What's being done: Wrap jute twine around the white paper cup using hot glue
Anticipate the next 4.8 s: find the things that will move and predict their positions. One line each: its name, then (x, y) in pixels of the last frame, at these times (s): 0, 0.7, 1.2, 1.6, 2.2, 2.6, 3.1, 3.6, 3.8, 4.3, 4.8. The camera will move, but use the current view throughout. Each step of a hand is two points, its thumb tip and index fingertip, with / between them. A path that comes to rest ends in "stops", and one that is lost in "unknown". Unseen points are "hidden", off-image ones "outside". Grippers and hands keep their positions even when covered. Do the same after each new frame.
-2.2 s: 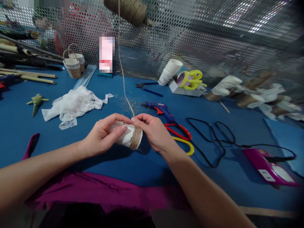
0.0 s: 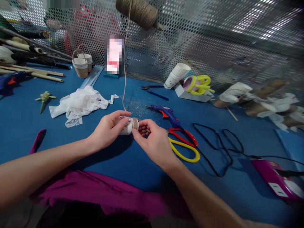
blue hot glue gun: (166, 114) (166, 114) (167, 113) (173, 102) (170, 129) (167, 130) (166, 131) (167, 131) (166, 133) (167, 132) (168, 127)
left hand: (129, 118)/(132, 116) (128, 119)/(133, 118) (129, 122)/(133, 122) (129, 120)/(130, 124) (127, 118)/(129, 123) (128, 118)/(129, 123) (127, 117)/(128, 122) (128, 117)/(128, 122) (128, 117)/(128, 122) (127, 118)/(128, 122) (129, 120)/(131, 124)
right hand: (134, 129)/(136, 128) (133, 129)/(135, 128) (172, 111)/(176, 113) (170, 114)/(174, 110) (159, 138)/(174, 149) (156, 138)/(168, 147) (156, 139)/(170, 147) (156, 138)/(169, 147) (157, 139)/(167, 147) (156, 138)/(165, 148) (157, 135)/(168, 145)

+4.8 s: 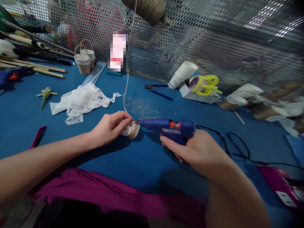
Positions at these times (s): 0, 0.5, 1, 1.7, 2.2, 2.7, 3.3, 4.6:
blue hot glue gun: (171, 129) (172, 128) (174, 132) (173, 133) (174, 132) (171, 125) (173, 132) (165, 121)
right hand: (160, 136)/(171, 148) (159, 138)/(173, 149) (160, 141)/(173, 152) (161, 142)/(172, 151) (160, 140)/(173, 150) (157, 135)/(168, 144) (161, 141)/(172, 152) (155, 128)/(163, 136)

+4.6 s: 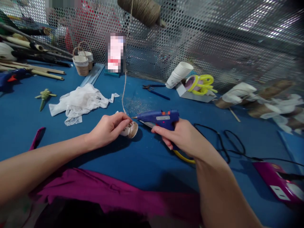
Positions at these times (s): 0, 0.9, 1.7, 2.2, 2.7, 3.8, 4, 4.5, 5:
white paper cup with twine wrap: (129, 129) (132, 135) (134, 139) (136, 140) (136, 136) (129, 131) (127, 130) (128, 130) (132, 138)
blue hot glue gun: (161, 119) (169, 115) stops
jute twine strand: (123, 96) (140, 95) (153, 102) (150, 106) (146, 105) (138, 103) (137, 103) (135, 104) (138, 103)
left hand: (128, 121)/(131, 124) (134, 137)/(138, 138) (136, 131)/(138, 131) (135, 132)/(138, 132) (134, 136)/(139, 137) (136, 134)/(137, 121) (136, 134)/(135, 119) (134, 136)/(133, 118) (134, 145)/(138, 120)
right hand: (153, 126)/(161, 134) (134, 120)/(130, 121) (144, 118)/(145, 118) (140, 120)/(143, 121) (139, 121)/(140, 123) (135, 124)/(138, 124) (133, 125)/(136, 124) (139, 118)/(139, 121) (142, 107)/(137, 100)

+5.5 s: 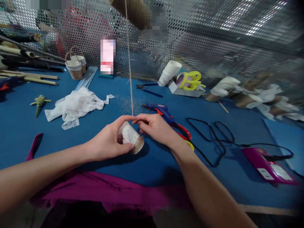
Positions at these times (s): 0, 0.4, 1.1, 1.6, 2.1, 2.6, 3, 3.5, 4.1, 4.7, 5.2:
white paper cup with twine wrap: (131, 137) (132, 144) (131, 144) (133, 146) (130, 132) (129, 132) (128, 134) (126, 132) (122, 125) stops
blue hot glue gun: (161, 111) (161, 111) (161, 111) (161, 111) (161, 111) (161, 111) (161, 111) (161, 108) (162, 122) (158, 127) (158, 127)
jute twine strand: (132, 101) (133, 102) (139, 89) (116, 94) (120, 83) (114, 88) (114, 88) (114, 88) (113, 95) stops
left hand: (132, 146)/(137, 121) (134, 152)/(141, 129) (134, 153)/(139, 129) (133, 154)/(141, 131) (133, 138)/(136, 113) (132, 140)/(137, 117) (131, 138)/(136, 126) (129, 135)/(129, 128) (123, 123)/(125, 120) stops
right hand: (140, 123)/(134, 125) (135, 131)/(134, 131) (140, 70)/(138, 76) (109, 81)/(115, 86) (124, 117)/(120, 117) (142, 107)/(138, 102) (152, 108)/(149, 108) (164, 114)/(164, 111) (151, 133)/(157, 138) (151, 134)/(157, 141) (149, 135)/(157, 142)

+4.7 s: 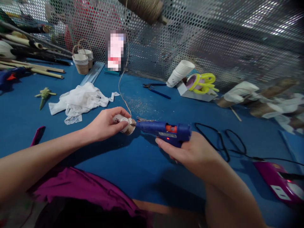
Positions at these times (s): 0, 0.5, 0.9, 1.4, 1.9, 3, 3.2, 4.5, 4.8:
blue hot glue gun: (167, 131) (167, 131) (167, 132) (167, 125) (169, 128) (168, 132) (167, 134) (166, 123) (166, 122)
right hand: (156, 138)/(162, 145) (154, 139)/(163, 147) (155, 139)/(162, 146) (156, 135)/(166, 143) (156, 138)/(166, 146) (155, 140)/(165, 148) (155, 141)/(169, 153) (156, 133)/(164, 142) (156, 132)/(162, 142)

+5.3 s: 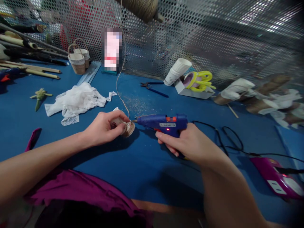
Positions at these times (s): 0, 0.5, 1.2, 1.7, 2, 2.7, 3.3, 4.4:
white paper cup with twine wrap: (125, 127) (125, 126) (129, 127) (134, 138) (133, 135) (133, 138) (134, 135) (131, 131)
blue hot glue gun: (166, 124) (175, 111) (167, 109) stops
jute twine strand: (118, 94) (117, 94) (119, 90) (130, 102) (139, 99) (143, 96) (139, 100) (131, 101)
left hand: (124, 126)/(127, 124) (124, 124)/(127, 122) (127, 135)/(135, 134) (133, 149)/(141, 150) (131, 134)/(135, 131) (132, 136)/(135, 133) (132, 137)/(135, 135) (129, 131)/(131, 128)
right hand: (155, 134)/(162, 143) (163, 118)/(167, 123) (152, 106)/(150, 113) (138, 117)/(134, 116) (152, 110)/(149, 111) (150, 109)/(150, 111) (144, 112)/(144, 115) (133, 116)/(134, 119)

